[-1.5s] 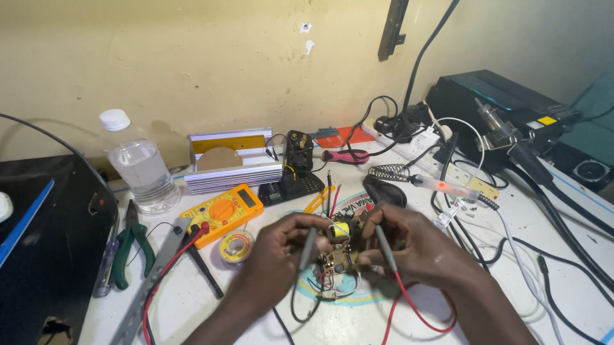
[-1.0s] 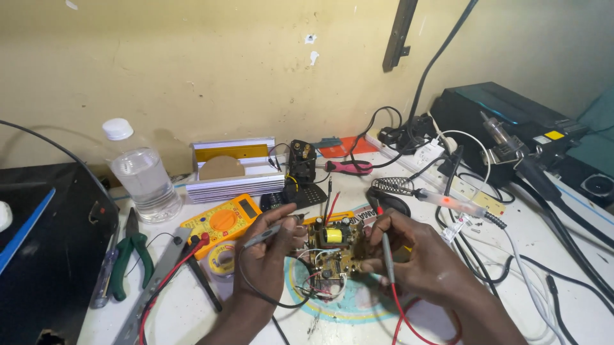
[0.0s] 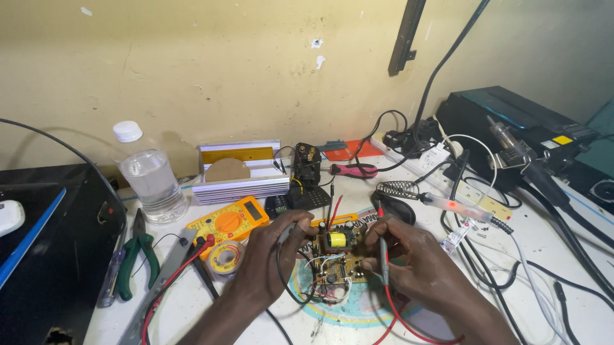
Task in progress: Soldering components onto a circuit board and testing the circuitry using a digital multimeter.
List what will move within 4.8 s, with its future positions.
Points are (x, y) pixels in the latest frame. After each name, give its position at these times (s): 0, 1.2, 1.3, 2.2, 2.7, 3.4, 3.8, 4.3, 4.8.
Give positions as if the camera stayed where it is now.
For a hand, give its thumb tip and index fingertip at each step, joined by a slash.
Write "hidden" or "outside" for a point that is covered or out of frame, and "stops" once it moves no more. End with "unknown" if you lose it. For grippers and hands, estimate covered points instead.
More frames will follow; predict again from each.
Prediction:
grey multimeter probe with black lead: (287, 233) (283, 254) (290, 258) (288, 249) (289, 249) (311, 282) (295, 251) (271, 233) (272, 233)
grey multimeter probe with red lead: (384, 254) (383, 251) (383, 251) (392, 270) (392, 270) (402, 235) (387, 239) stops
left hand: (304, 223)/(315, 218) (309, 239)/(324, 238) (317, 244)/(330, 243) (318, 236)/(323, 227) (319, 238)/(326, 230) (347, 277)/(347, 267) (319, 252)/(319, 261) (293, 235)/(297, 236) (295, 236)/(298, 240)
right hand: (361, 261)/(369, 251) (362, 260)/(366, 248) (363, 261)/(366, 247) (361, 253)/(359, 243) (361, 255)/(360, 247) (376, 237)/(388, 246) (364, 242)/(373, 252) (370, 236)/(370, 254) (364, 242)/(366, 251)

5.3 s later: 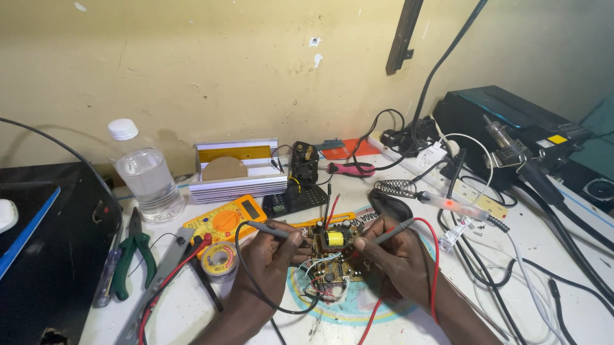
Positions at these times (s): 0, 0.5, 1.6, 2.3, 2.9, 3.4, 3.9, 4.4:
circuit board with yellow transformer: (334, 255) (333, 254) (333, 255) (333, 253) (332, 247) stops
left hand: (297, 235)/(300, 237) (297, 235)/(301, 235) (299, 235)/(301, 236) (300, 234)/(302, 238) (301, 225)/(304, 226) stops
right hand: (358, 241)/(369, 249) (353, 244)/(361, 253) (349, 248)/(357, 256) (353, 244)/(354, 256) (358, 235)/(369, 246) (352, 236)/(361, 247) (353, 236)/(361, 246) (352, 238)/(356, 251)

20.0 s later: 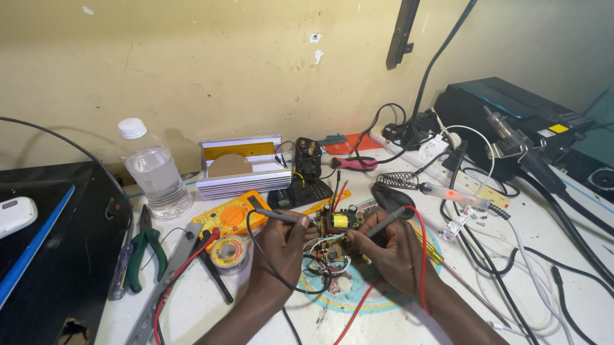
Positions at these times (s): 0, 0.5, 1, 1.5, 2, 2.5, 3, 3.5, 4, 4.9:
grey multimeter probe with red lead: (382, 224) (387, 222) (385, 222) (384, 224) (388, 230) (384, 234) (382, 232) (387, 227) (394, 208) (370, 220)
right hand: (348, 234)/(357, 244) (351, 232)/(361, 241) (351, 232)/(363, 242) (349, 235)/(362, 244) (353, 237)/(360, 249) (349, 239)/(358, 251) (350, 237)/(362, 248) (365, 228)/(357, 226) (364, 214)/(367, 221) (348, 229)/(355, 239)

